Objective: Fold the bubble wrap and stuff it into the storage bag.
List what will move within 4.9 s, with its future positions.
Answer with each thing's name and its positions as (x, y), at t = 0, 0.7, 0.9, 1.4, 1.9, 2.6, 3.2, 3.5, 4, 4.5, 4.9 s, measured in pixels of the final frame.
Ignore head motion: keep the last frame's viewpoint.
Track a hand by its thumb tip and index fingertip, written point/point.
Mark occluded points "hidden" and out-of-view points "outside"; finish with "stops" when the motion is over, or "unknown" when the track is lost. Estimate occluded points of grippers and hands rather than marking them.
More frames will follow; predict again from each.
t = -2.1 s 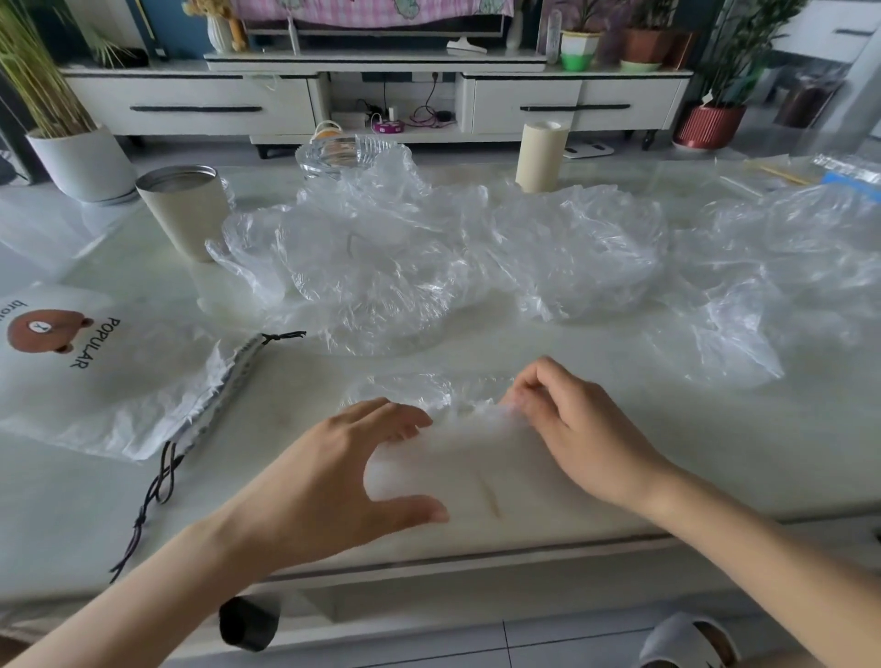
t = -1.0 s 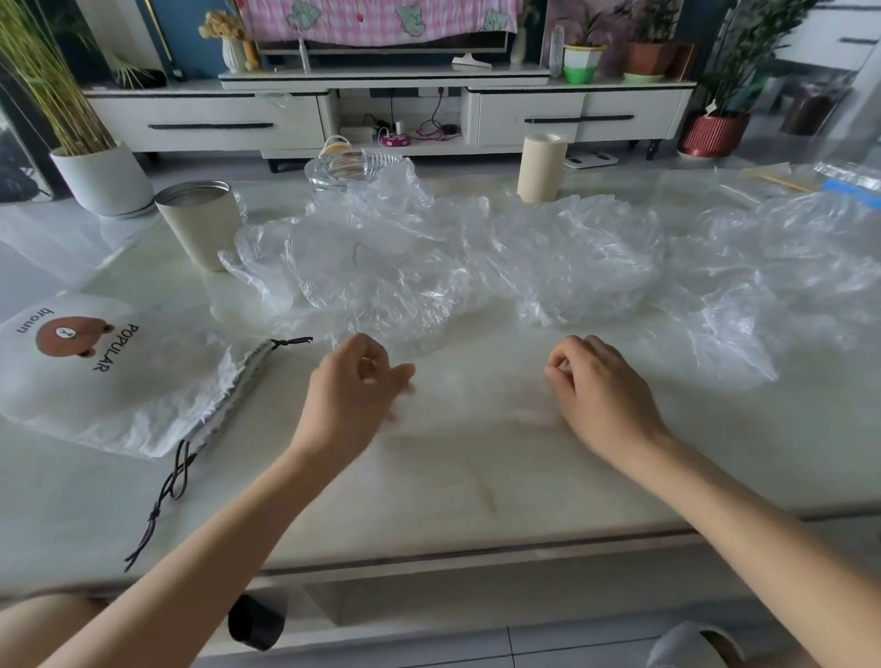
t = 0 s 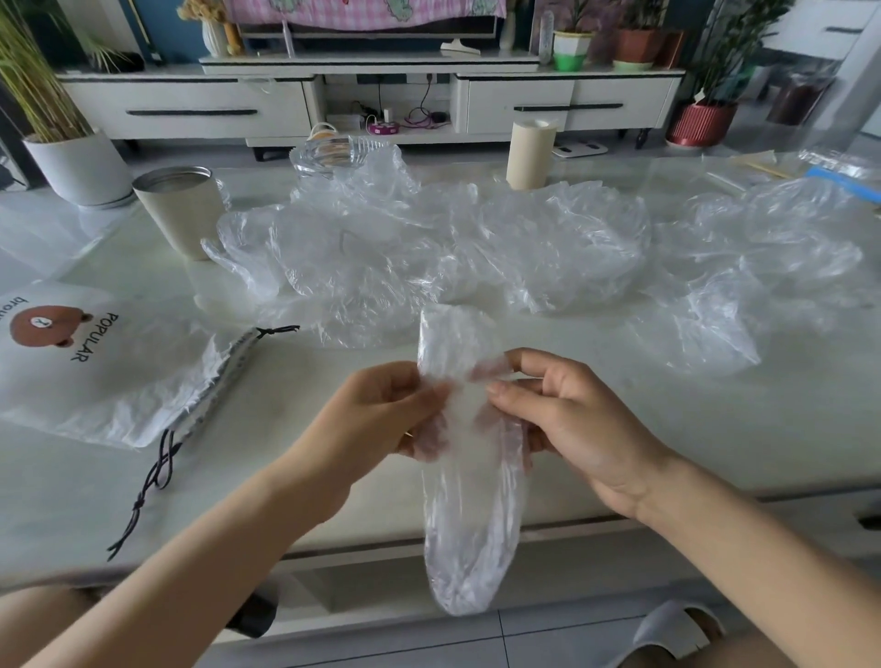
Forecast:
white drawstring bag with bear print: (113, 366) (113, 366) (113, 366) (113, 366) (113, 366) (113, 366) (113, 366) (113, 366) (104, 359) (132, 351) (185, 368)
clear plastic wrap piece: (471, 455) (427, 440) (421, 429) (442, 393) (399, 357) (329, 385) (287, 396) (297, 385) (281, 400) (206, 384) hidden
left hand: (445, 388)/(455, 406) (445, 399)/(460, 409) (444, 390)/(426, 407) (489, 384)/(493, 395) (387, 344)/(395, 351) (275, 391)/(288, 403) (274, 378)/(284, 374) (261, 377)/(277, 392) (173, 402)/(178, 405) (136, 385)/(145, 356) (261, 431)/(279, 376)
right hand: (485, 385)/(465, 381) (500, 404)/(457, 335) (436, 450)/(423, 441) (456, 395)/(457, 417) (398, 363)/(409, 343) (328, 339)/(313, 364) (290, 406)/(288, 410) (295, 376)/(288, 379) (282, 404)/(290, 385) (181, 386)/(208, 377) (280, 365)/(277, 327)

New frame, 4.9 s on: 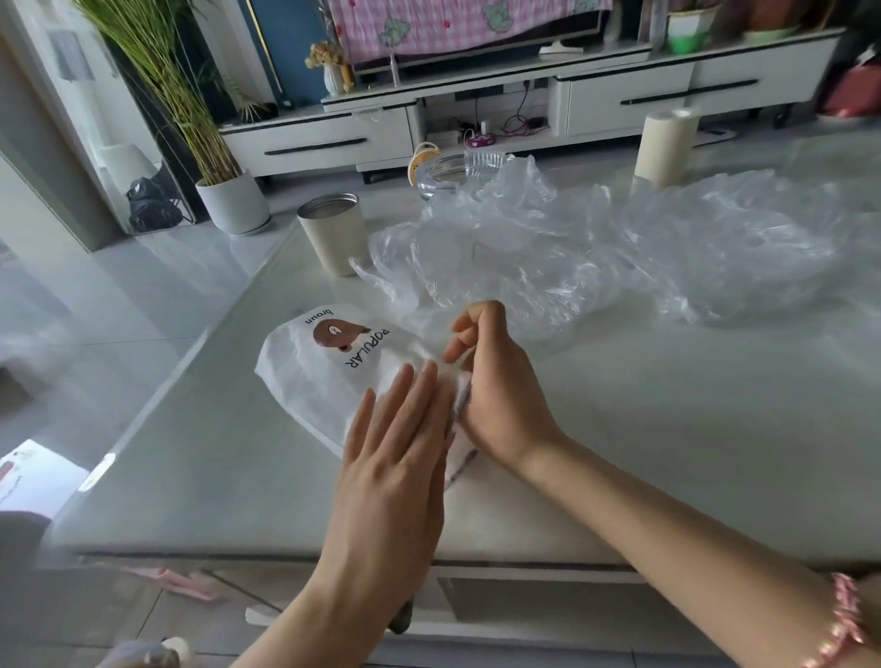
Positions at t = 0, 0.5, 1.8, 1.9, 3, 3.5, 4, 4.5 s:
white drawstring bag with bear print: (358, 375) (291, 356) (302, 362) stops
clear plastic wrap piece: hidden (489, 332) (624, 450) (598, 460) (603, 416) (597, 398) (598, 426) (615, 427)
left hand: (431, 437)/(443, 384) (351, 410)/(355, 394) (600, 396)/(589, 386) (584, 409)/(563, 386) (626, 482)/(613, 483) (604, 452)/(582, 402) (532, 392)/(514, 413) (535, 396)/(515, 406)
right hand: (441, 374)/(441, 338) (495, 360)/(507, 311) (670, 349)/(652, 343) (605, 374)/(580, 345) (664, 512)/(636, 430) (684, 407)/(683, 411) (677, 373)/(737, 423) (740, 384)/(747, 385)

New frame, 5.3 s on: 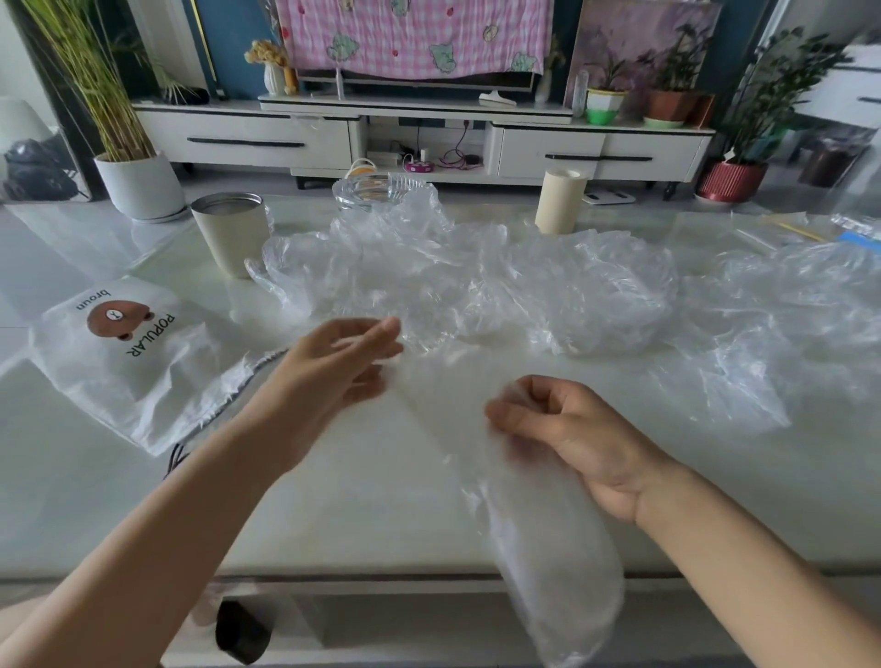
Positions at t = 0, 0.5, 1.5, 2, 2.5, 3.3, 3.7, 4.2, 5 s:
clear plastic wrap piece: (516, 496) (460, 469) (437, 492) (443, 425) (441, 414) (454, 389) (443, 415) (405, 409) (329, 411)
left hand: (414, 326)/(409, 336) (450, 387)/(441, 409) (440, 408)/(458, 423) (464, 417)/(459, 403) (429, 379)/(427, 417) (432, 378)/(448, 381) (415, 362)/(430, 398) (417, 411)/(413, 381) (338, 393)/(361, 413)
right hand: (481, 413)/(508, 420) (526, 390)/(518, 387) (516, 415)/(485, 350) (430, 452)/(431, 466) (431, 423)/(455, 455) (459, 408)/(456, 383) (474, 422)/(474, 424) (388, 443)/(387, 397) (296, 380)/(305, 405)

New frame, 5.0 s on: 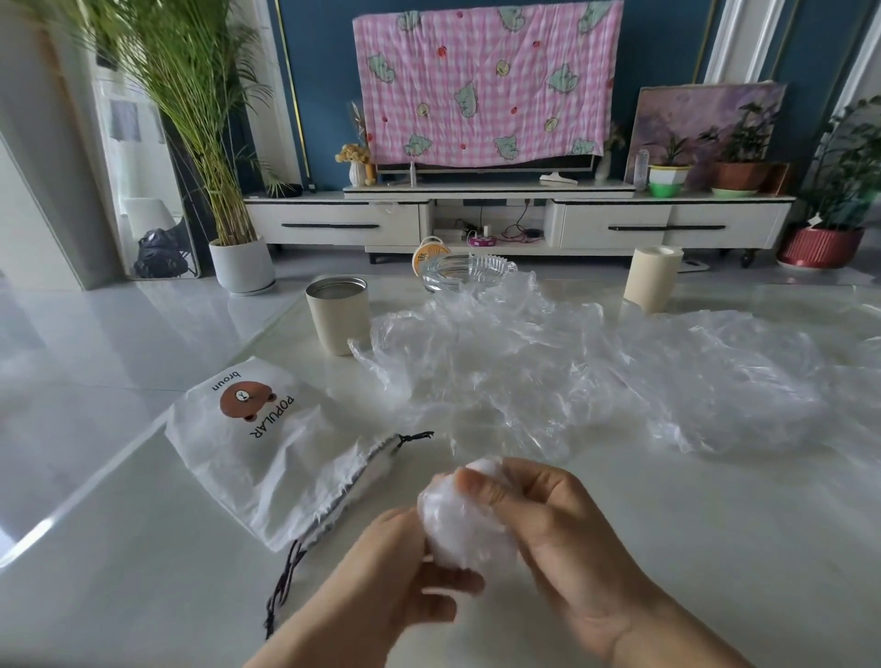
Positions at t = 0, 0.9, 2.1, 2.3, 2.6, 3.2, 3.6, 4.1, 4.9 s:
white drawstring bag with bear print: (275, 449) (274, 438) (280, 428) stops
clear plastic wrap piece: (465, 521) (431, 509) hidden hidden hidden hidden hidden hidden hidden
clear plastic wrap piece: hidden hidden (476, 423) (476, 430) (570, 544) (660, 578) (646, 609) (607, 590) (633, 552)
left hand: (463, 494)/(492, 521) (321, 489)/(309, 427) (297, 510)/(298, 466) (358, 467)/(311, 413) (515, 526)/(509, 464) (556, 530)/(549, 569) (528, 499)/(537, 482) outside/(549, 479) (598, 567)/(567, 535)
right hand: (445, 489)/(448, 516) (436, 505)/(446, 479) (502, 455)/(506, 447) (518, 445)/(519, 452) (610, 629)/(623, 642) (702, 448)/(724, 460) (692, 440)/(689, 438) (664, 614)/(621, 484) (702, 536)/(699, 554)

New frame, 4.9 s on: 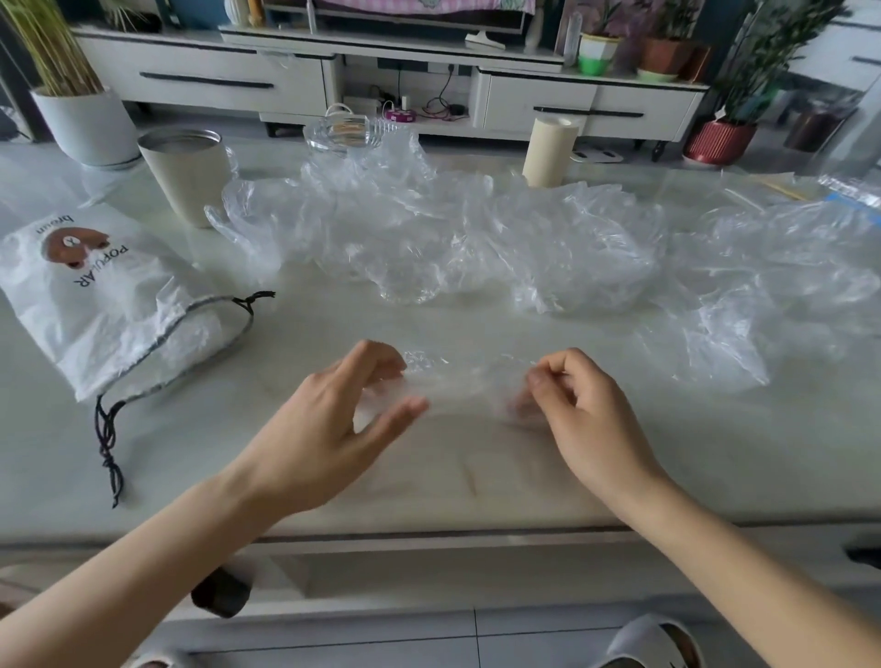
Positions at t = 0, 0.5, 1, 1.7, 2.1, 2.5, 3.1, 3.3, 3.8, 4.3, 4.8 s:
clear plastic wrap piece: (465, 388) (452, 375) (505, 474) (462, 428) (462, 461) (424, 433) (469, 398) (462, 382) (464, 382) (469, 390) (406, 388)
left hand: (420, 397)/(406, 378) (393, 334)/(359, 325) (470, 380)/(407, 378) (437, 371)/(444, 378) (451, 361)/(480, 389) (447, 392)/(452, 400) (510, 430)/(488, 393) (458, 379)/(465, 387) (443, 362)/(460, 368) (434, 387)/(470, 383) (386, 388)/(407, 360)
right hand: (529, 373)/(523, 387) (523, 333)/(547, 323) (469, 405)/(451, 322) (450, 373)/(440, 355) (477, 374)/(440, 382) (455, 451)/(417, 389) (464, 411)/(446, 408) (460, 391)/(452, 411) (455, 402)/(451, 382) (483, 399)/(482, 376) (460, 372)/(426, 388)

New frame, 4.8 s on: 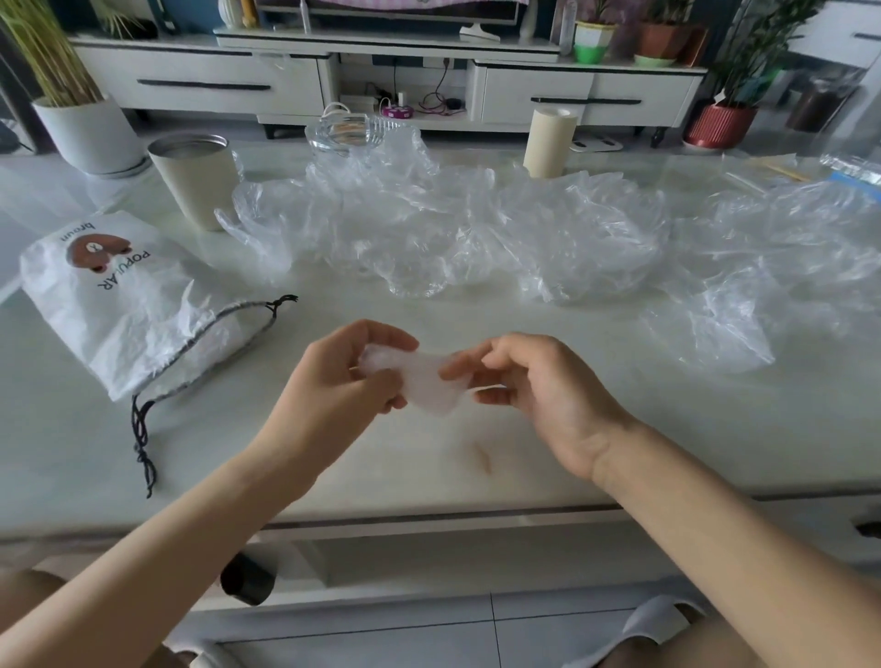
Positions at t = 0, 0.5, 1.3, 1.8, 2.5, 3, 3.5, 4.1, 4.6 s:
white drawstring bag with bear print: (140, 303) (140, 303) (135, 297) (225, 342) (117, 307) (123, 318) stops
clear plastic wrap piece: (420, 377) (345, 383) (279, 366) hidden hidden hidden hidden hidden hidden
clear plastic wrap piece: hidden hidden hidden hidden (389, 236) (395, 247) (466, 343) (543, 321) (514, 394)
left hand: (400, 378)/(419, 350) (342, 347)/(359, 342) (170, 330)/(158, 289) (294, 396)/(304, 330) (231, 328)/(223, 269) (396, 306)/(340, 180) (463, 404)/(456, 367) (401, 245)/(414, 251) (458, 310)/(450, 338)
right hand: (471, 361)/(440, 376) (346, 392)/(343, 391) (274, 367)/(297, 346) (329, 339)/(344, 289) (444, 293)/(434, 296) (458, 288)/(449, 293) (531, 416)/(525, 430) (635, 252)/(634, 264) (631, 334)/(618, 338)

